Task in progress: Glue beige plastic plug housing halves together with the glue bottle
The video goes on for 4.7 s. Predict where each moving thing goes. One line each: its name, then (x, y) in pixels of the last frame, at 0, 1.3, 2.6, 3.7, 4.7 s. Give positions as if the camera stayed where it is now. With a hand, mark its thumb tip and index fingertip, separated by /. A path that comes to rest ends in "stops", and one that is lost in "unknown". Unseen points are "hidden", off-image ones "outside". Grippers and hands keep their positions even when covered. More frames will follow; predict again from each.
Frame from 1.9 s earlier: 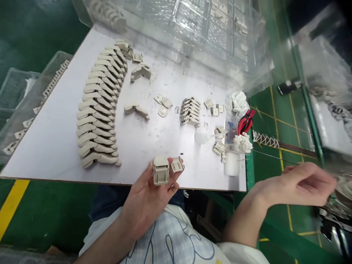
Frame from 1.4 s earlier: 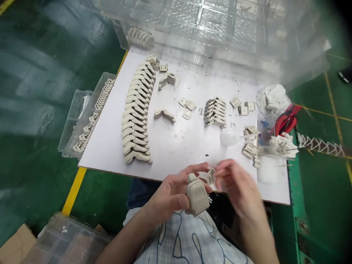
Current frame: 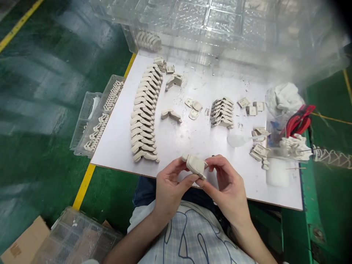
beige plug housing body: (195, 165) (200, 169) (176, 133) (171, 120) (171, 120)
square beige cover plate: (202, 173) (199, 184) (184, 133) (177, 122) (177, 122)
beige plug housing body: hidden hidden hidden (218, 121) (200, 182)
left hand: (198, 171)/(192, 158) (198, 179)/(196, 179) (150, 170)/(158, 167) (161, 188)/(177, 189) (190, 165)/(212, 179)
right hand: (195, 178)/(202, 166) (197, 183)/(203, 171) (183, 135)/(185, 134) (223, 126)/(215, 123) (207, 184)/(199, 183)

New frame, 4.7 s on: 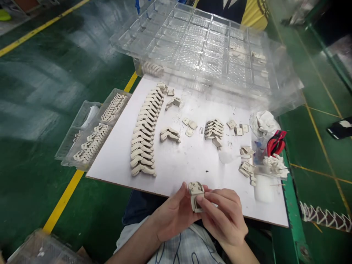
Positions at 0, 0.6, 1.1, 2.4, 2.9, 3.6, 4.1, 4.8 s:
translucent white glue bottle: (227, 156) (246, 162) (242, 145) (231, 172) (225, 171) (229, 176) (227, 176) (232, 181)
beige plug housing body: (196, 197) (187, 183) stops
left hand: (187, 180)/(206, 193) (181, 173)/(195, 177) (180, 174)/(196, 180) (181, 176)/(198, 180) stops
right hand: (201, 198)/(195, 197) (237, 161)/(240, 159) (241, 147)/(237, 152) (218, 158)/(234, 184) (212, 157)/(228, 183) (217, 161)/(232, 188) (215, 161)/(230, 188) (220, 168)/(235, 193)

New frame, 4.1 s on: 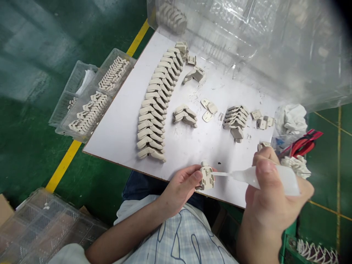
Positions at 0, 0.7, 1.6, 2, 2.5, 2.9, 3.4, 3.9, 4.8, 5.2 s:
thin metal needle: hidden hidden (297, 188) (297, 188) (297, 188) (297, 188) (310, 188) (335, 191) (253, 178) outside
translucent white glue bottle: (268, 179) (272, 185) (237, 147) (194, 144) stops
beige plug housing body: (206, 177) (206, 177) (207, 180) (205, 189) (205, 189) (206, 197) (211, 184) (210, 178) stops
rounded beige cover plate: (207, 116) (207, 116) (207, 116) (207, 116) (218, 122) (219, 189) (224, 177) (224, 174) stops
left hand: (204, 169)/(217, 173) (204, 169)/(217, 173) (203, 176)/(214, 178) (197, 188)/(213, 187) (199, 189)/(216, 183) (199, 190)/(215, 199) (203, 170)/(217, 173) (203, 165)/(217, 169) (203, 166)/(218, 170) (203, 164)/(217, 165)
right hand: (255, 159)/(266, 192) (261, 168)/(270, 199) (232, 149)/(226, 144) (213, 154)/(215, 133) (216, 126)/(212, 127) (219, 190)/(215, 184) (329, 168)/(328, 174) outside/(347, 203) (299, 174)/(281, 182) outside

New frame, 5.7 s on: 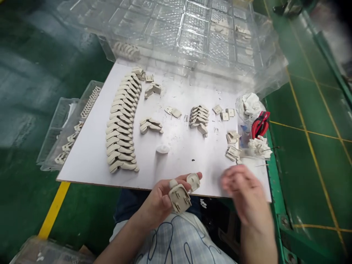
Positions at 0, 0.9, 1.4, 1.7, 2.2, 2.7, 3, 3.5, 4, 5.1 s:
beige plug housing body: (179, 197) (175, 220) (178, 191) (176, 176) (179, 175) (187, 181) (186, 182) (185, 182) stops
rounded beige cover plate: (193, 181) (195, 202) (201, 187) (183, 177) (180, 175) (186, 182) (185, 184) (184, 182) (184, 182) (186, 180)
left hand: (169, 197)/(191, 190) (168, 226)/(193, 220) (175, 198)/(190, 184) (177, 179)/(175, 168) (180, 178)/(179, 172) (183, 184)/(186, 187) (183, 187)/(185, 192) (181, 184)/(183, 189) (181, 186)/(182, 191) (180, 182)/(184, 185)
right hand: (239, 172)/(234, 174) (208, 199)/(194, 195) (207, 193)/(198, 183) (188, 186)/(186, 178) (186, 186)/(185, 178) (189, 185)/(188, 185) (190, 186)/(189, 187) (187, 184)/(188, 187) (188, 183)/(188, 186) (188, 184)/(187, 182)

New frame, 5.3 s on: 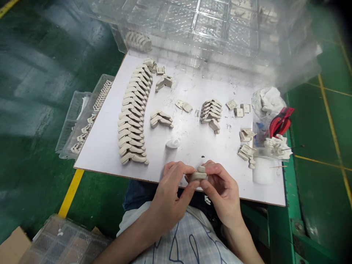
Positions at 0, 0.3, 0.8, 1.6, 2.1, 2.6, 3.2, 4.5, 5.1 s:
translucent white glue bottle: (173, 144) (173, 144) (173, 144) (173, 144) (173, 144) (173, 144) (173, 144) (173, 144) (243, 133)
beige plug housing body: (199, 175) (198, 177) (195, 179) (182, 173) (182, 173) (182, 171) (182, 172) (142, 191) (155, 164)
rounded beige cover plate: (199, 176) (198, 178) (195, 180) (183, 173) (183, 174) (183, 171) (183, 172) (142, 193) (154, 162)
square beige cover plate: (239, 112) (239, 112) (239, 112) (239, 112) (239, 112) (239, 112) (240, 127) (150, 171) (165, 159)
left hand: (194, 179)/(198, 181) (195, 182)/(198, 183) (196, 179)/(193, 174) (185, 179)/(188, 169) (185, 178)/(189, 167) (182, 173)/(189, 162) (180, 178)/(189, 166) (132, 207)/(156, 181) (148, 163)/(168, 156)
right hand: (202, 179)/(202, 178) (202, 180)/(201, 180) (202, 190)/(204, 174) unknown

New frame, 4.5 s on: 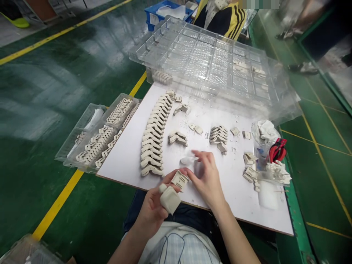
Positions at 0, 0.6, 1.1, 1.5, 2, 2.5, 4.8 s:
translucent white glue bottle: (188, 161) (251, 155) (231, 169) (231, 167) (226, 167) (232, 167) (213, 164)
beige plug housing body: (169, 199) (178, 176) (178, 176) (180, 177) (179, 176) (179, 176) (197, 183)
rounded beige cover plate: (170, 200) (177, 174) (178, 175) (180, 176) (179, 175) (179, 175) (197, 177)
square beige cover plate: (179, 180) (190, 172) (189, 173) (191, 174) (190, 173) (190, 173) (211, 182)
left hand: (166, 210)/(178, 191) (173, 174)/(188, 170) (173, 174)/(189, 174) (173, 175)/(189, 175) (173, 175)/(189, 175) (172, 174)/(189, 174) (192, 175)/(204, 174)
right hand: (188, 166)/(192, 157) (268, 149)/(246, 158) (222, 155)/(232, 177) (222, 153)/(230, 176) (216, 154)/(225, 175) (221, 153)/(230, 175) unknown

